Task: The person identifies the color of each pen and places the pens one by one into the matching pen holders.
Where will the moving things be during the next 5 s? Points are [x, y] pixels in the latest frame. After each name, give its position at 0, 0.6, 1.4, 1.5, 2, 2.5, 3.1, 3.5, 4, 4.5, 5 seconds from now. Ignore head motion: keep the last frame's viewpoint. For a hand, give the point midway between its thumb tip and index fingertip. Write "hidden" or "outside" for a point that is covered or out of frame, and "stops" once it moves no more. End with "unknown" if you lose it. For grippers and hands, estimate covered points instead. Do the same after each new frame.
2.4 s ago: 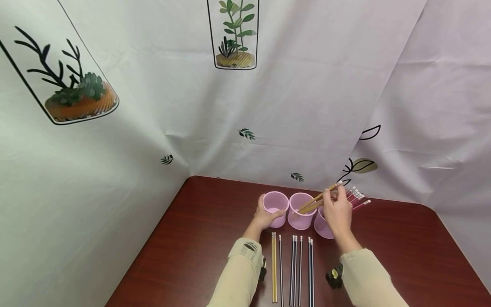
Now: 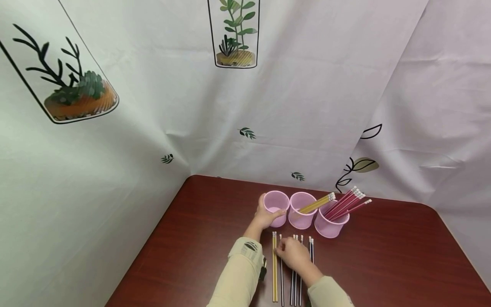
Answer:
yellow pencil: [276, 267] [280, 269] [286, 260] [288, 257] [297, 235] [304, 217] [319, 195] [318, 202] stops
right hand: [275, 255] [280, 260] [284, 252] [286, 248] [296, 228] [301, 212] [325, 192] [324, 201] [320, 210] [320, 210] [283, 242]

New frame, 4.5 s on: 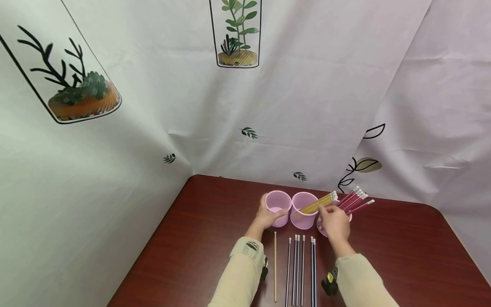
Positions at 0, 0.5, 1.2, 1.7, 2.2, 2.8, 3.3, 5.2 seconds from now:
yellow pencil: [275, 266] [275, 266] [279, 265] [279, 265] [289, 254] [304, 223] [325, 199] [318, 202]
right hand: [322, 210] [285, 242] [278, 259] [279, 258] [285, 248] [303, 215] [335, 195] [345, 214]

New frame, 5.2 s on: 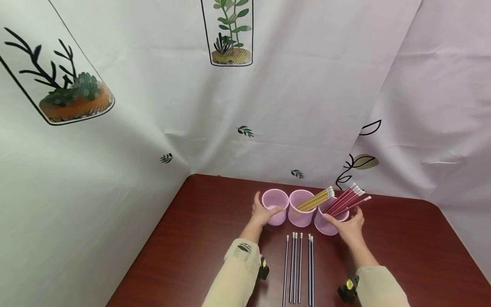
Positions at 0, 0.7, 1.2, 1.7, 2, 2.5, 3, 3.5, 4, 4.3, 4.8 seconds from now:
dark blue striped pencil: [285, 270] [287, 271] [285, 270] [283, 267] [283, 255] [283, 242] [284, 224] [281, 206] [270, 185] [267, 195] [266, 199]
left hand: [266, 199] [284, 255] [283, 258] [282, 255] [283, 242] [284, 227] [283, 210] [277, 191] [263, 181] [256, 191] [256, 196]

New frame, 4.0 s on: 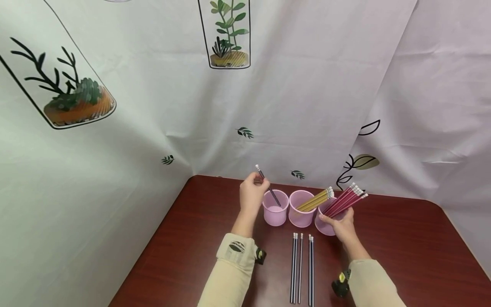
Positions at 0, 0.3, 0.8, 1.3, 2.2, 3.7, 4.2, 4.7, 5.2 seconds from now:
dark blue striped pencil: [269, 186] [266, 195] [265, 200] [266, 201] [267, 205] stops
dark blue striped pencil: [292, 268] [292, 268] [292, 268] [292, 268] [292, 268] [292, 268] [290, 267] [288, 251] [284, 227]
left hand: [262, 181] [255, 191] [256, 197] [257, 200] [251, 203] [290, 251] [289, 249] [289, 235] [284, 206]

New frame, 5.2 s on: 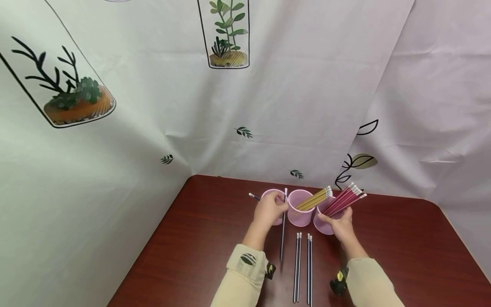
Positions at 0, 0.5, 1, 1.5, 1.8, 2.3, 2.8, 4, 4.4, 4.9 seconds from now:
dark blue striped pencil: [283, 226] [277, 202] [268, 186] [267, 199] stops
left hand: [283, 205] [272, 181] [261, 177] [261, 197] [261, 202] [259, 203] [257, 203] [292, 248] stops

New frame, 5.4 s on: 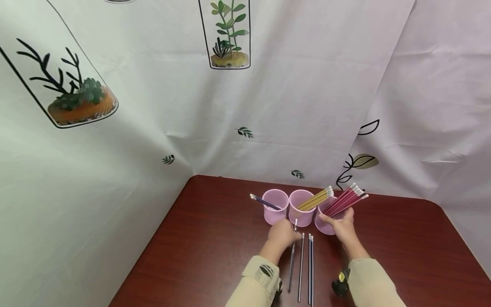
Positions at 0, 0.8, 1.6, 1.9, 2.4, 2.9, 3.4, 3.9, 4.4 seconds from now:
dark blue striped pencil: [292, 255] [286, 221] [272, 189] [271, 195] [270, 198] [265, 202] stops
left hand: [294, 240] [285, 203] [268, 182] [267, 191] [264, 196] [263, 202] [260, 205] [258, 205] [266, 212]

